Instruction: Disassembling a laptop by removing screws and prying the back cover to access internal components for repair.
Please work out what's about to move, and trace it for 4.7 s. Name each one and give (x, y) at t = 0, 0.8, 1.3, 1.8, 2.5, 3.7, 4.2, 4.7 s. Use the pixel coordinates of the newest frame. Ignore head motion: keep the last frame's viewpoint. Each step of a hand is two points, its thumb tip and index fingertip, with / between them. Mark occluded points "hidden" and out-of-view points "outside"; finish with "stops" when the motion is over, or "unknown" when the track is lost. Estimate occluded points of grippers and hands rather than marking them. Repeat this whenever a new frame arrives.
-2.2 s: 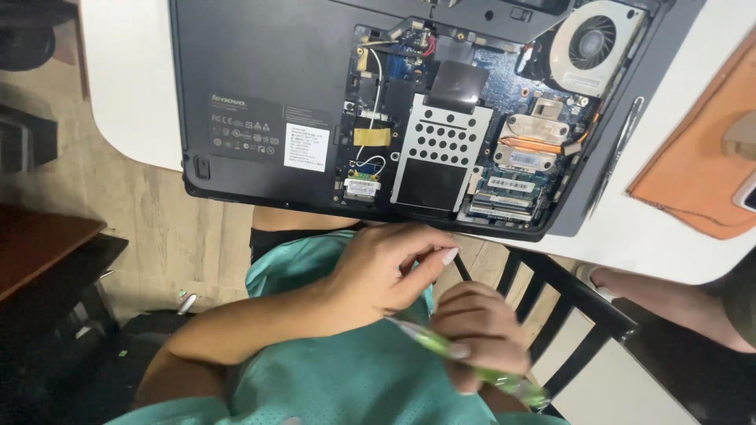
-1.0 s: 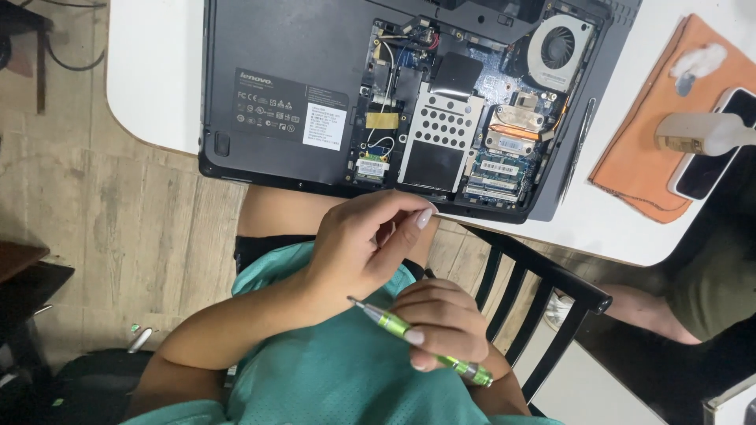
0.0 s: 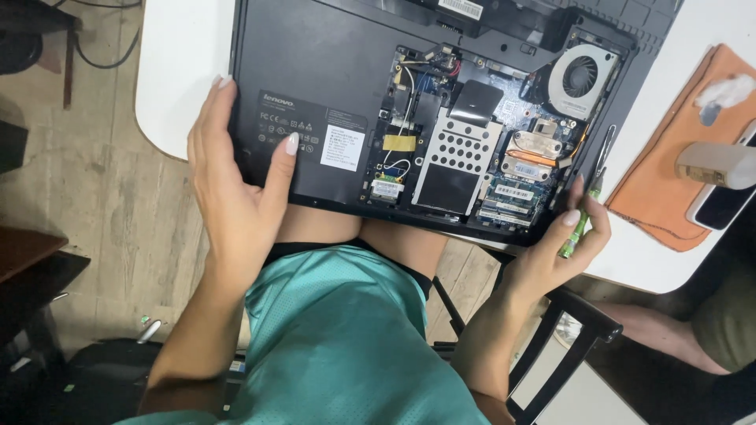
black Lenovo laptop: (419, 100) (408, 93) (402, 94) (391, 88) (388, 92) (407, 89) (417, 87) (426, 92)
green precision screwdriver: (581, 220) (593, 227) (599, 219) (589, 221) (569, 197) (569, 197) hidden hidden
left hand: (285, 139)/(228, 85) (276, 124)/(257, 93) (300, 138)/(271, 99) (475, 235)/(476, 223) (460, 233)/(452, 216) (330, 215)/(233, 130) (311, 201)/(219, 124) (315, 203)/(248, 129)
right hand: (576, 218)/(584, 201) (597, 222)/(597, 205) (609, 225)/(599, 209) (574, 233)/(579, 209) (548, 228)/(562, 218) (555, 221)/(561, 206) (553, 217)/(559, 202) (550, 214)/(559, 198)

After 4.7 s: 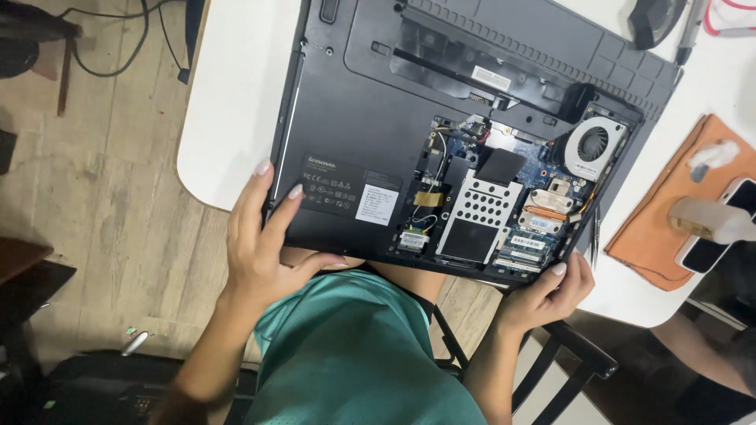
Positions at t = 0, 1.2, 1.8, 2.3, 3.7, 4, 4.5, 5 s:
left hand: (350, 257)/(298, 193) (400, 147)/(316, 62) (400, 145)/(325, 64) (401, 143)/(327, 63) (428, 233)/(424, 178) (418, 234)/(415, 184) (416, 271)/(416, 188) (403, 274)/(413, 188)
right hand: (565, 269)/(572, 253) (561, 266)/(566, 247) (562, 261)/(565, 245) (563, 257)/(566, 240) (561, 244)/(562, 227) (559, 245)/(562, 228) (570, 253)/(568, 233) (569, 267)/(572, 245)

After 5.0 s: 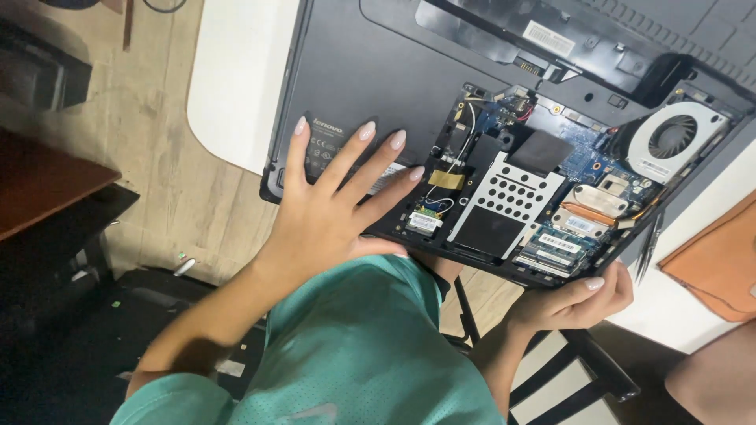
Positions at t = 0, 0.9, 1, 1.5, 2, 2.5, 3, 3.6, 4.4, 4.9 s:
black Lenovo laptop: (487, 120) (500, 116) (503, 115) (499, 123) (470, 113) (468, 118) (481, 125) (482, 132) (468, 124) (487, 109)
green precision screwdriver: hidden hidden hidden hidden hidden (664, 262) (629, 311) (642, 322) (612, 289) (528, 299)
left hand: (405, 258)/(424, 169) (368, 184)/(346, 66) (378, 160)/(351, 34) (372, 126)/outside (344, 167)/(302, 68) (329, 233)/(273, 144) (269, 211)/(240, 142) (299, 204)/(269, 130) (387, 110)/(335, 18) (364, 120)/(327, 32)
right hand: (598, 283)/(610, 258) (590, 290)/(605, 266) (589, 290)/(603, 266) (597, 286)/(609, 265) (608, 275)/(621, 262) (654, 278)/(653, 271) (611, 325)/(617, 283) (626, 340)/(578, 316) (595, 309)/(569, 307) (513, 296)/(526, 301)

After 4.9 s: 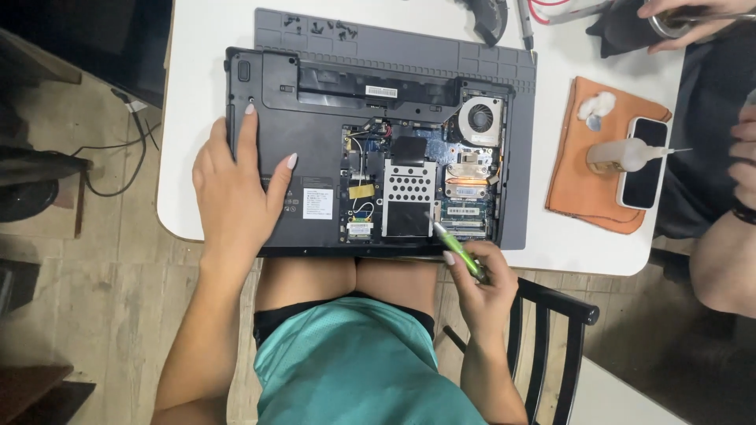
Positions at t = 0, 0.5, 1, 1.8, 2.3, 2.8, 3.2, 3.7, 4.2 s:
green precision screwdriver: (458, 250) (382, 191) (257, 55) (242, 66) (262, 73) (269, 76) (239, 61) (245, 64) (248, 66)
left hand: (288, 158)/(249, 114) (285, 155)/(241, 108) (282, 151)/(235, 102) (278, 145)/(231, 100) (276, 143)/(230, 97) (267, 137)/(234, 98) (271, 137)/(232, 95) stops
right hand: (447, 254)/(458, 253) (373, 196)/(382, 180) (251, 50)/(254, 45) (234, 69)/(248, 59) (250, 85)/(271, 63) (257, 85)/(277, 67) (243, 80)/(237, 27) (260, 74)/(249, 7) (256, 79)/(261, 42)

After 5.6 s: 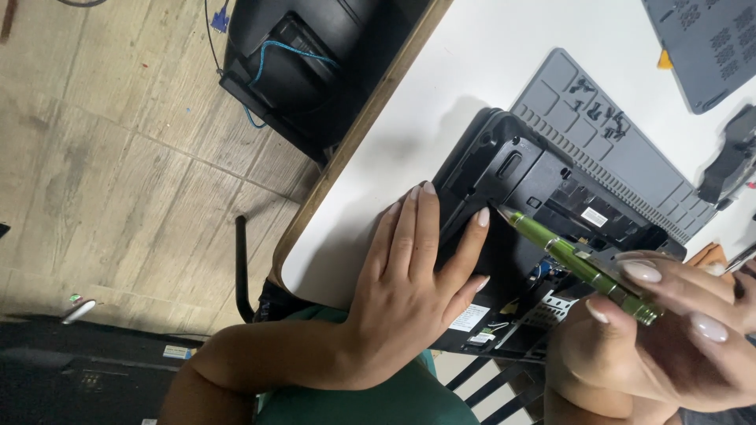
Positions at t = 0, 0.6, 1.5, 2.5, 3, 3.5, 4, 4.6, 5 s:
right hand: (611, 304)/(685, 328) (618, 296)/(686, 337) (582, 303)/(666, 321) (581, 310)/(665, 325) (605, 297)/(676, 320) (600, 280)/(710, 310) (570, 271)/(629, 262) (564, 266)/(675, 256) (591, 271)/(704, 263)

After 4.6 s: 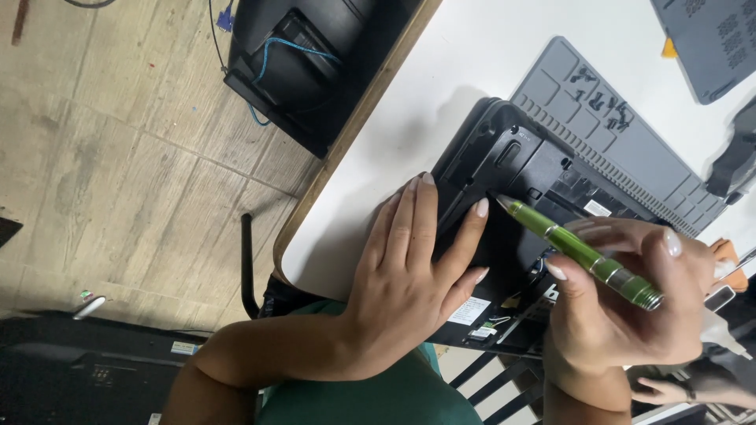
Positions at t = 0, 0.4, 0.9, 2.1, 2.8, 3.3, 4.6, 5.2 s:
green precision screwdriver: (576, 248) (587, 248) (578, 247) (566, 258) (603, 288) (590, 298) (597, 294) (599, 291)
left hand: (490, 267)/(484, 206) (490, 267)/(485, 205) (490, 268)/(485, 205) (495, 278)/(488, 212) (487, 278)/(486, 216) (487, 281)/(490, 227) stops
right hand: (562, 255)/(673, 240) (589, 260)/(703, 248) (568, 256)/(656, 251) (543, 262)/(587, 245) (565, 265)/(658, 284) (552, 266)/(643, 290) (575, 271)/(683, 277) (568, 276)/(618, 273)

